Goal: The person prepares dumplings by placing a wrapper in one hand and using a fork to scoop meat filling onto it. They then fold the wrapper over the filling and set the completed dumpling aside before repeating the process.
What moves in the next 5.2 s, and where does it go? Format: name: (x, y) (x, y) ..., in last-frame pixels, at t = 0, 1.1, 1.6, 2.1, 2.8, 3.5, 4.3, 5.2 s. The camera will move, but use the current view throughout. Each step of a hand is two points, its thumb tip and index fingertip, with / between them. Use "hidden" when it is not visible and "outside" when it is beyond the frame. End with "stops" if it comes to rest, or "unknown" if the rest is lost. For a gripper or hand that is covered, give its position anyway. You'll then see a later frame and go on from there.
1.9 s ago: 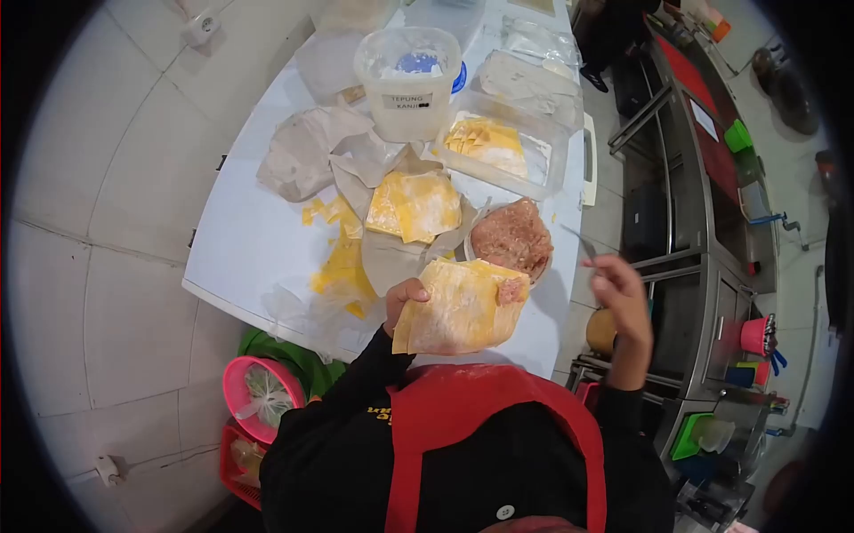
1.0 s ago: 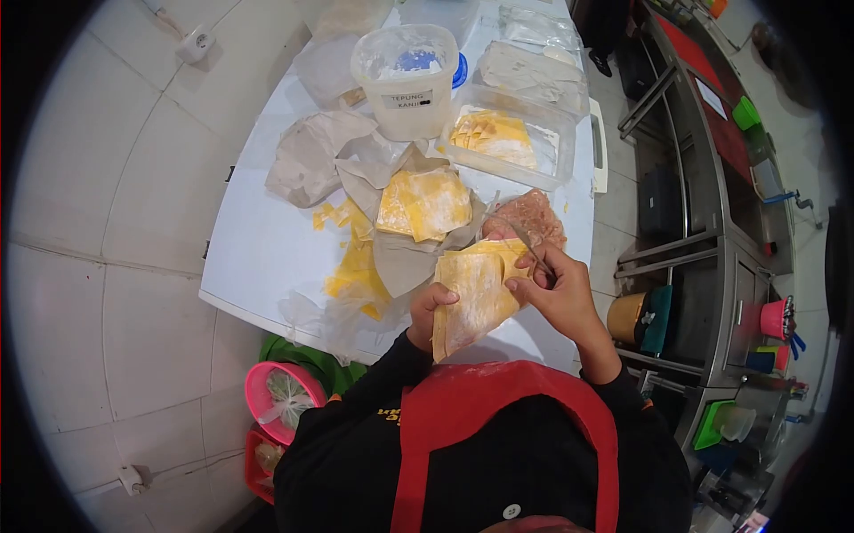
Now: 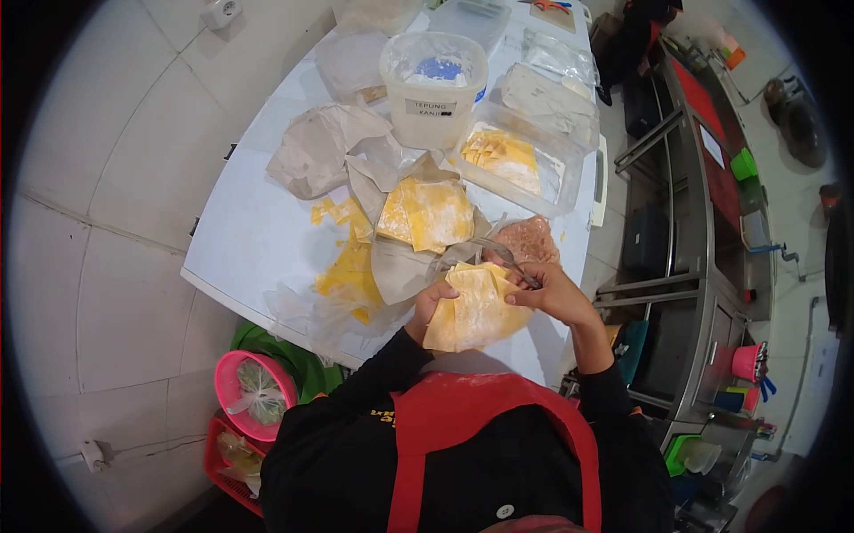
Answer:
metal fork: (507, 260) (501, 147) (567, 159) (551, 314) (530, 306) (535, 306) (533, 310) (544, 312)
stack of yellow dumpling wrappers: (475, 309) (441, 297) (437, 294) (442, 309) hidden hidden (455, 311) (454, 314)
yellow dumpling wrapper: (478, 306) (503, 164) (512, 161) stops
yellow dumpling wrapper: hidden (441, 296) (437, 292) (442, 308) hidden hidden (455, 310) (455, 312)
left hand: (452, 291)/(491, 271) (412, 287)/(463, 253) (406, 284)/(454, 248) (414, 289)/(460, 261) unknown
right hand: (510, 298)/(511, 289) (523, 152)/(518, 143) (576, 168)/(573, 160) (572, 337)/(562, 322) (555, 332)/(542, 316) (564, 334)/(548, 314) (560, 331)/(545, 314) (569, 325)/(550, 312)

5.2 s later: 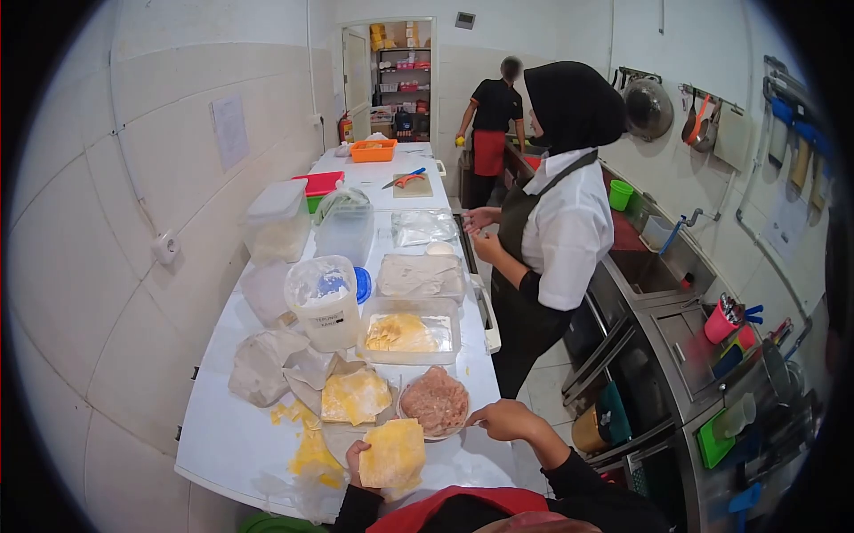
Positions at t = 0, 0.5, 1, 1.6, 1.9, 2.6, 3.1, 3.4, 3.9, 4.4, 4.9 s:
metal fork: (460, 426) (471, 408) (450, 420) (461, 423) (457, 418) (456, 423) (442, 374) (448, 387) (433, 389) (427, 392) (420, 420)
stack of yellow dumpling wrappers: (392, 454) (392, 452) (389, 450) (385, 451) (383, 445) (400, 452) (402, 441) (395, 437) (399, 437) (414, 442) (422, 448)
yellow dumpling wrapper: (392, 453) (392, 451) (388, 449) (384, 450) (383, 445) (400, 451) (402, 439) (395, 436) (400, 434) (416, 440) (425, 446)
left hand: (365, 445)/(396, 421) (365, 440)/(395, 424) (364, 440)/(394, 421) (363, 441)/(391, 423) (349, 440)/(378, 422) (365, 438)/(406, 415) (369, 433)/(397, 410) (365, 432)/(394, 397) (373, 432)/(402, 394) (392, 434)/(418, 400) (401, 434)/(423, 412)
right hand: (485, 426)/(467, 424) (497, 412)/(481, 407) (478, 424)/(463, 420) (486, 416)/(470, 416) (481, 416)/(464, 415) (486, 416)/(471, 413) (438, 406)/(433, 406) (437, 405)/(431, 408) (424, 423)/(430, 414) (432, 430)/(437, 418) (441, 442)/(447, 434)

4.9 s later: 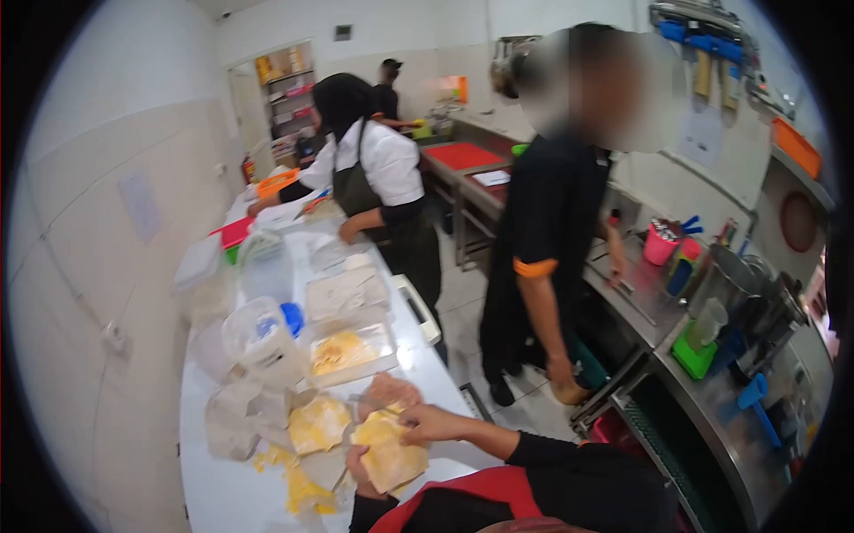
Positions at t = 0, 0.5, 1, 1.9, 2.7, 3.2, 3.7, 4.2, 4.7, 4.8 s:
metal fork: (374, 426) (376, 455) (408, 429) (336, 346) (413, 419) stops
stack of yellow dumpling wrappers: (388, 452) (374, 434) (329, 447) (313, 464) (360, 465) stops
yellow dumpling wrapper: (390, 449) (371, 429) (410, 444) (348, 352) stops
yellow dumpling wrapper: hidden hidden (328, 446) (312, 464) (360, 465) stops
left hand: (363, 444)/(378, 417) (339, 429)/(364, 411) (302, 451)/(311, 417) (288, 473)/(295, 439) (333, 464)/(352, 445) (339, 456)/(359, 438) stops
right hand: (402, 440)/(407, 431) (395, 444)/(387, 431) (416, 419)/(401, 414) (353, 339)/(347, 339) (443, 421)/(424, 416) (441, 421)/(421, 422) (439, 423)/(422, 423) (435, 422)/(419, 424) (434, 419)/(419, 421) (440, 412)/(425, 416)

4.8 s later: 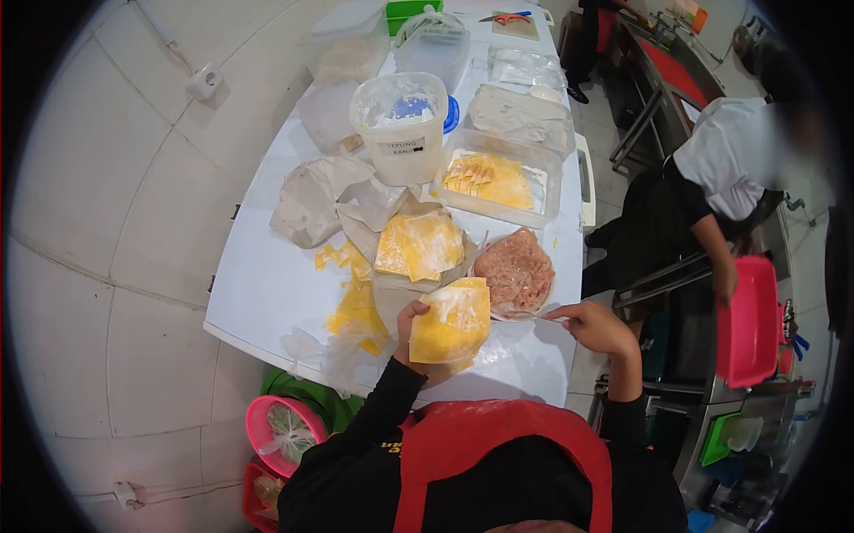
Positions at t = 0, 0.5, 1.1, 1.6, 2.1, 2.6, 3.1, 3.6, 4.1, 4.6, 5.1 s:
metal fork: (531, 314) (529, 315) (536, 307) (529, 312) (529, 304) (546, 308) (549, 308) (564, 326) (571, 245) (666, 281) (668, 332)
stack of yellow dumpling wrappers: (450, 321) (449, 322) (451, 323) (452, 323) (450, 322) (449, 323) (467, 328) (481, 337) (490, 322) (566, 360) (654, 383)
yellow dumpling wrapper: (450, 320) (449, 321) (451, 321) (452, 322) (450, 321) (449, 321) (468, 326) (482, 336) (492, 321) (565, 356) (651, 378)
left hand: (423, 306)/(457, 293) (423, 306)/(457, 293) (425, 306)/(459, 292) (425, 307)/(458, 294) (423, 306)/(458, 293) (421, 307)/(454, 293) (432, 306)/(472, 293) (438, 315)/(482, 298) (454, 306)/(494, 280) (543, 364)/(563, 311) (649, 389)/(655, 342)
right hand: (566, 325)/(548, 317) (561, 326)/(545, 317) (569, 321)/(550, 308) (564, 320)/(551, 314) (557, 326)/(544, 313) (580, 315)/(559, 307) (584, 326)/(563, 313) (609, 329)/(590, 320) (551, 289)/(542, 287) (632, 318)/(626, 312) (665, 367)/(670, 350)

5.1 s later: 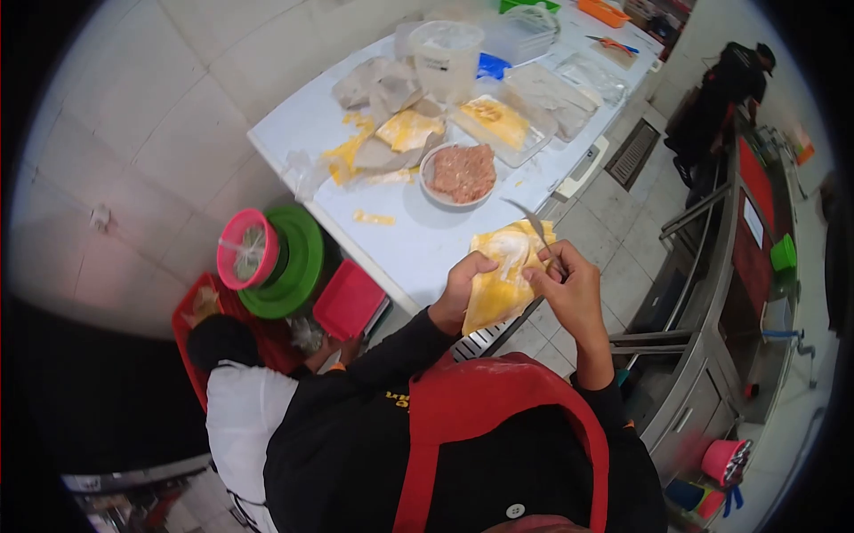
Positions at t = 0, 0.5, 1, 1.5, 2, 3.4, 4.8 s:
metal fork: (542, 235) (499, 236) (482, 214) (444, 223) (447, 133) (476, 159) (460, 193)
stack of yellow dumpling wrappers: (504, 276) (480, 293) (458, 275) (428, 232) (371, 174) (365, 174) (396, 185)
yellow dumpling wrapper: (506, 273) (486, 288) (462, 271) (415, 240) (467, 153) (498, 120) (498, 120)
left hand: (487, 260)/(526, 240) (473, 277)/(500, 250) (444, 261)/(470, 227) (394, 210)/(429, 203) (346, 166)/(379, 152) (345, 160)/(385, 150) (378, 169)/(421, 165)
right hand: (527, 273)/(542, 262) (498, 282)/(511, 272) (480, 263)/(482, 258) (438, 235)/(441, 220) (477, 134)/(468, 124) (507, 166)/(494, 157) (477, 213)/(472, 201)

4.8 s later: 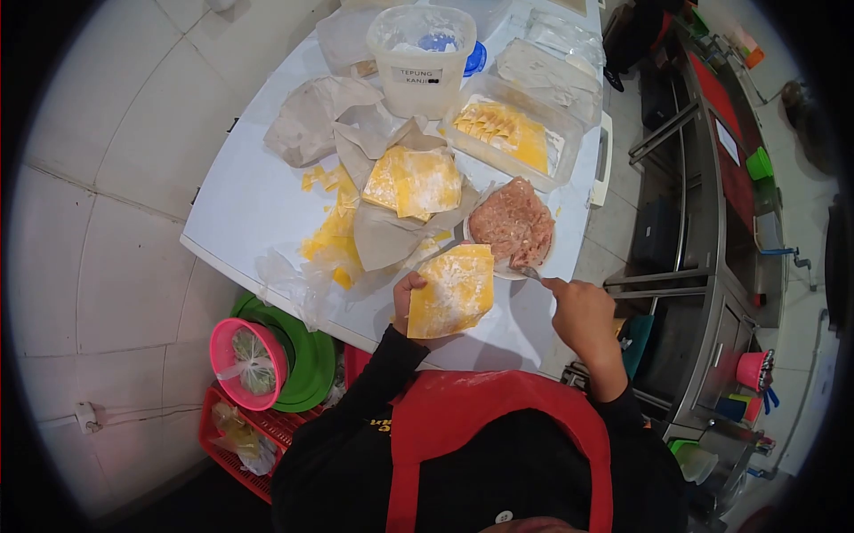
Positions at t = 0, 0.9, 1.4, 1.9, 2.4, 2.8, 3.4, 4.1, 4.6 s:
metal fork: (532, 274) (534, 274) (535, 259) (534, 262) (562, 267) (549, 284) (555, 294) (494, 248) (529, 223)
stack of yellow dumpling wrappers: (451, 292) (449, 291) (447, 293) (451, 293) (446, 298) (464, 306) (463, 312) (460, 291) (465, 291)
left hand: (421, 280)/(466, 246) (422, 277)/(464, 247) (422, 276)/(464, 252) (423, 277)/(463, 256) (419, 281)/(461, 255) (424, 287)/(471, 269) (422, 289)/(467, 272) (427, 276)/(470, 246) (433, 287)/(474, 242)
right hand: (565, 300)/(550, 282) (566, 290)/(551, 280) (569, 273)/(553, 262) (569, 284)/(552, 267) (592, 283)/(577, 273) (583, 301)/(567, 293) (594, 296)/(583, 286) (506, 277)/(509, 281) (501, 275)/(510, 264)

